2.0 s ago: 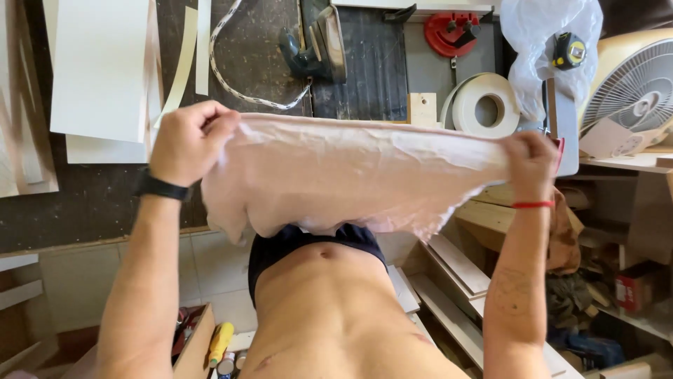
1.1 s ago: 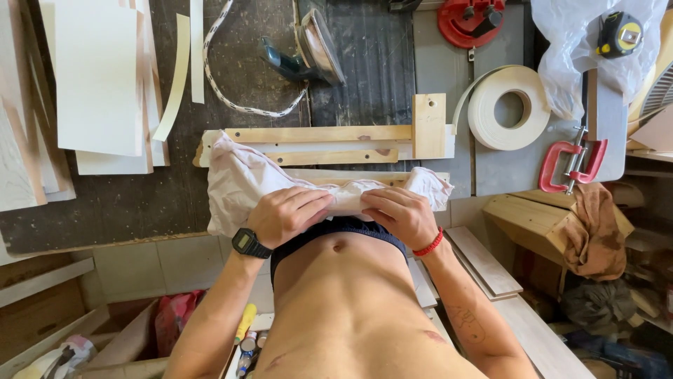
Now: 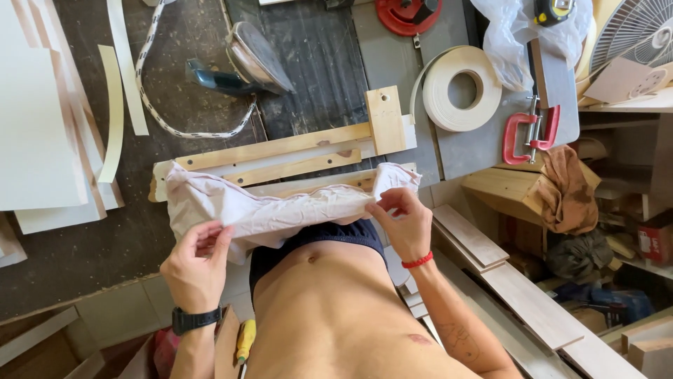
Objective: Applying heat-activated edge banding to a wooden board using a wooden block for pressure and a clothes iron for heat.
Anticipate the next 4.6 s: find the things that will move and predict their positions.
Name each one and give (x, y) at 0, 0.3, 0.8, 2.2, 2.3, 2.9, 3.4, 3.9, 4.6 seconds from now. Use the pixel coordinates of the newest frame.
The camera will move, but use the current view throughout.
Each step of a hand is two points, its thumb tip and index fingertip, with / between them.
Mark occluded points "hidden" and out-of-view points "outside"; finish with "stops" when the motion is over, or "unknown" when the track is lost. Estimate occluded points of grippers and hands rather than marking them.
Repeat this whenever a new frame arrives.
left hand: (231, 230)/(216, 224) (229, 233)/(220, 224) (232, 233)/(218, 222) (232, 239)/(225, 228) (232, 240)/(224, 227) (238, 240)/(232, 218) (234, 239)/(237, 219) (234, 236)/(215, 222) (229, 231)/(209, 213)
right hand: (369, 205)/(381, 201) (368, 205)/(380, 202) (366, 206)/(377, 207) (371, 212)/(385, 198) (371, 212)/(385, 198) (366, 214)/(378, 192) (369, 210)/(364, 195) (378, 210)/(383, 196) (370, 209)/(386, 190)

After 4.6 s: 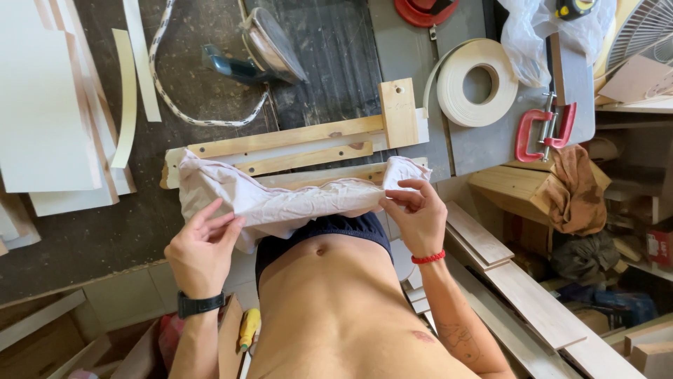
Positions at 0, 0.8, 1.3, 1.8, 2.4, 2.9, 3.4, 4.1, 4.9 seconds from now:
pale pink cloth: (302, 200) (299, 201) (299, 200) (299, 199) (300, 201) (303, 201) (305, 198) (353, 192) (353, 192)
dark teal clothes iron: (260, 53) (260, 53) (260, 53) (260, 53) (260, 53) (260, 53) (260, 53) (275, 76) (279, 199)
left hand: (241, 218)/(222, 200) (241, 219)/(223, 195) (242, 218)/(229, 202) (241, 218)/(230, 202) (242, 217)/(229, 206) (245, 217)/(230, 206) (232, 116)/(203, 82) (263, 56)/(247, 69) (314, 221)/(288, 214)
right hand: (381, 202)/(398, 184) (380, 201)/(399, 183) (382, 201)/(398, 183) (382, 201)/(398, 184) (380, 199)/(400, 182) (383, 200)/(399, 181) (412, 192)/(420, 180) (436, 239)/(440, 232) (420, 196)/(424, 182)

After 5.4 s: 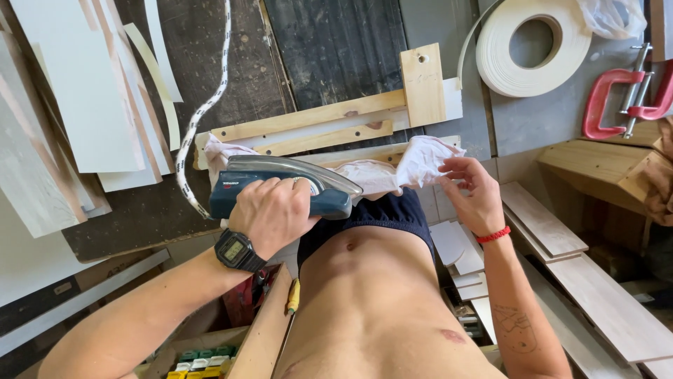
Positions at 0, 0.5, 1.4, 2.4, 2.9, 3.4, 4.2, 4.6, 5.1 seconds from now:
dark teal clothes iron: (284, 189) (291, 187) (359, 179) (316, 189) (270, 195) (254, 199) (344, 185) (374, 182) (374, 184)
left hand: (324, 208)/(296, 205) (322, 223)/(310, 196) (398, 209)/(380, 182) (352, 225)/(335, 198) (302, 230)/(286, 204) (282, 234)/(269, 208) (382, 220)/(363, 196) (413, 216)/(394, 193) (411, 221)/(396, 197)
right hand: (442, 180)/(445, 163) (449, 183)/(452, 164) (450, 194)/(452, 177) (408, 266)/(400, 227) (405, 272)/(394, 227) (404, 273)/(394, 226) (407, 268)/(399, 224) (408, 269)/(400, 222) (411, 278)/(399, 221)

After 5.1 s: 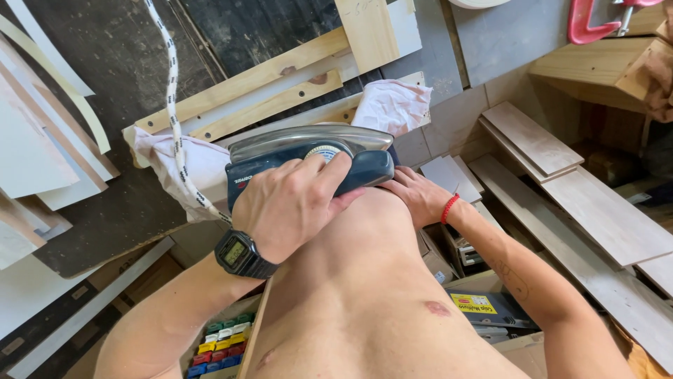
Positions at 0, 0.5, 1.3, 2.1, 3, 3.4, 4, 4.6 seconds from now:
dark teal clothes iron: (310, 160) (244, 182) (191, 199) (220, 185) (318, 152) (284, 166) (205, 193) (185, 199)
left hand: (360, 195)/(340, 169) (288, 212)/(267, 185) (230, 231)/(214, 206) (269, 218)/(250, 189) (373, 182)/(354, 152) (336, 198)/(319, 169) (252, 226)/(232, 203) (230, 230)/(211, 206)
right hand: (392, 235)/(370, 180) (395, 234)/(374, 182) (388, 232)/(368, 181) (390, 233)/(371, 181) (406, 228)/(384, 177) (396, 228)/(368, 176) (391, 227)/(361, 172) (390, 230)/(361, 175)

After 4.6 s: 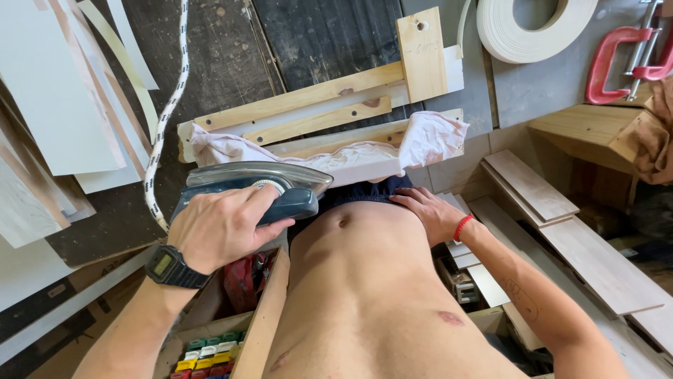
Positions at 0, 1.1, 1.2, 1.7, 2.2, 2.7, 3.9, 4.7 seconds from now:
dark teal clothes iron: (250, 194) (364, 170) (369, 169) (368, 171) (307, 188) (258, 200) (332, 181) (363, 170)
left hand: (287, 228)/(270, 204) (412, 200)/(394, 174) (418, 199)/(400, 173) (419, 203)/(399, 175) (352, 226)/(331, 197) (299, 236)/(278, 213) (373, 215)/(352, 185) (410, 202)/(390, 175)

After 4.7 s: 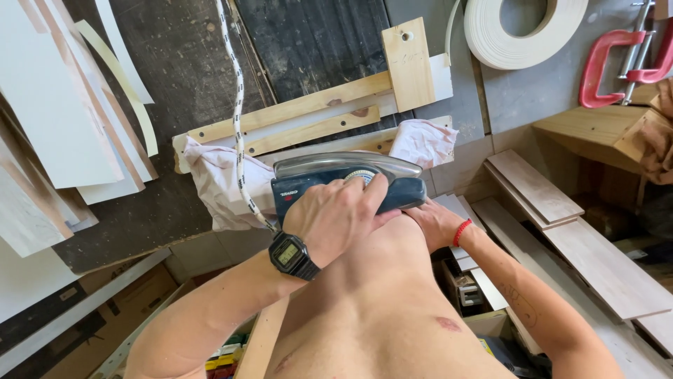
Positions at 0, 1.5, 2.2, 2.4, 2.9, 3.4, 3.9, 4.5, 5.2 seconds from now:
dark teal clothes iron: (347, 183) (236, 206) (306, 185) (334, 180) (356, 175) (334, 186) (247, 207) (282, 206) (389, 169)
left hand: (394, 214)/(374, 187) (270, 235)/(249, 214) (350, 214)/(326, 188) (381, 207)/(359, 182) (406, 201)/(383, 177) (384, 212)/(362, 191) (291, 236)/(272, 211) (316, 232)/(293, 213) (438, 195)/(409, 172)
right hand: (411, 259)/(391, 205) (410, 258)/(386, 201) (408, 259)/(385, 200) (407, 256)/(385, 199) (411, 259)/(391, 205) (402, 267)/(379, 214) (381, 287)/(369, 238) (453, 284)/(435, 234) (427, 288)/(419, 235)

